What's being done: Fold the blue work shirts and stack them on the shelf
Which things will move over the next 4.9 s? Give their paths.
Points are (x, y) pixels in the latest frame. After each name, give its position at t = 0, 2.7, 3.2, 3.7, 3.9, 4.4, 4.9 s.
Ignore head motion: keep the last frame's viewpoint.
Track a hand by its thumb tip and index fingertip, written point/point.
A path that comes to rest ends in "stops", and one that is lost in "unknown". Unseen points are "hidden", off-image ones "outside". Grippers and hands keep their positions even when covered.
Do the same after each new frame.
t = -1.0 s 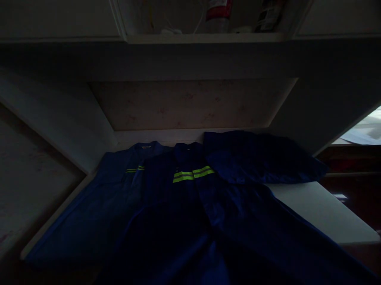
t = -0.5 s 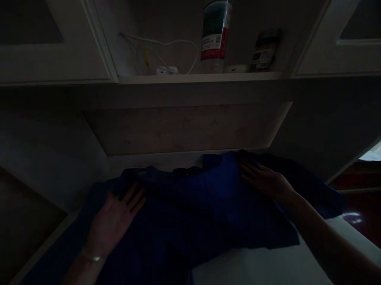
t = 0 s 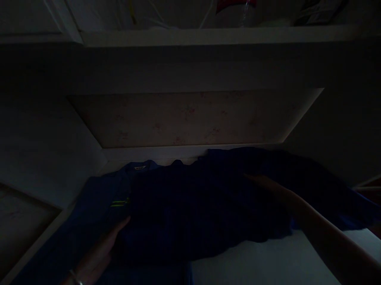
dark navy work shirt with wide stripes: (199, 210) (294, 193) stops
lighter blue work shirt with thin stripes: (89, 222) (120, 273) (188, 249) (182, 246) (176, 235) stops
right hand: (243, 173)/(244, 178) (194, 166)/(199, 169) unknown

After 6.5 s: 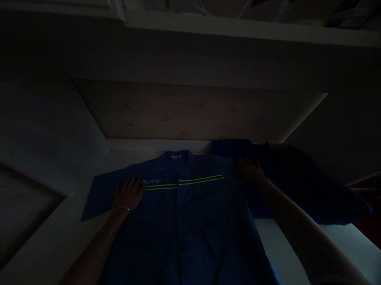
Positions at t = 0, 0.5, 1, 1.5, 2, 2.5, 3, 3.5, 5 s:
left hand: (144, 186)/(141, 178) (152, 199)/(151, 187) (164, 259)/(161, 235) (162, 261)/(159, 237) (161, 243)/(156, 225) (163, 219)/(160, 208) (96, 201)/(95, 206) unknown
right hand: (240, 166)/(236, 161) (203, 249)/(195, 228) (203, 248)/(195, 227) (203, 247)/(196, 226) (203, 245)/(198, 223) (202, 245)/(198, 223) (204, 245)/(198, 224) (207, 245)/(200, 225) (242, 163)/(243, 162)

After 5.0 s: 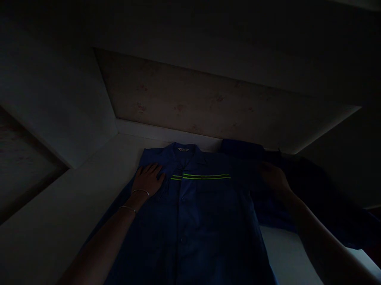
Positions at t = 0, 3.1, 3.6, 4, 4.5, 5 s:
lighter blue work shirt with thin stripes: (180, 218) hidden (179, 211) (182, 185) (185, 187) (291, 177)

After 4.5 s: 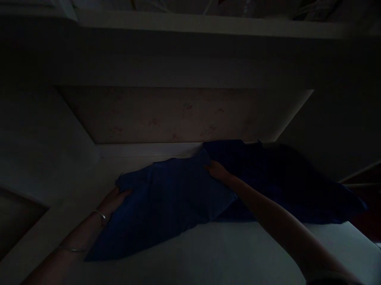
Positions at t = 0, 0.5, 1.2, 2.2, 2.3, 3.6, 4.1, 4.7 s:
lighter blue work shirt with thin stripes: (170, 202) (266, 170) (262, 180) (253, 181) stops
left hand: (136, 186)/(133, 185) (205, 147)/(201, 146) (233, 197)/(230, 185) (187, 199)/(184, 214) (187, 199)/(183, 214) (186, 202)/(186, 216) (186, 202)/(183, 216) (186, 201)/(187, 215)
right hand: (205, 164)/(202, 164) (306, 140)/(312, 136) (255, 162)/(253, 158) (184, 202)/(185, 217) stops

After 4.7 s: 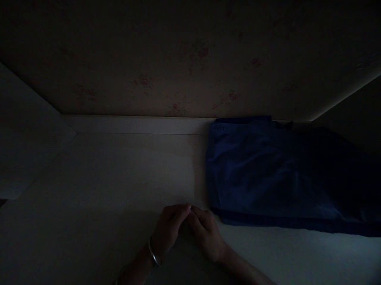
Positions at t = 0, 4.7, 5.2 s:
lighter blue work shirt with thin stripes: (284, 174) (102, 208) (107, 209)
left hand: (190, 204)/(190, 222) (94, 158)/(95, 148) (127, 149)/(124, 140)
right hand: (187, 210)/(187, 228) (138, 234)/(130, 221) unknown

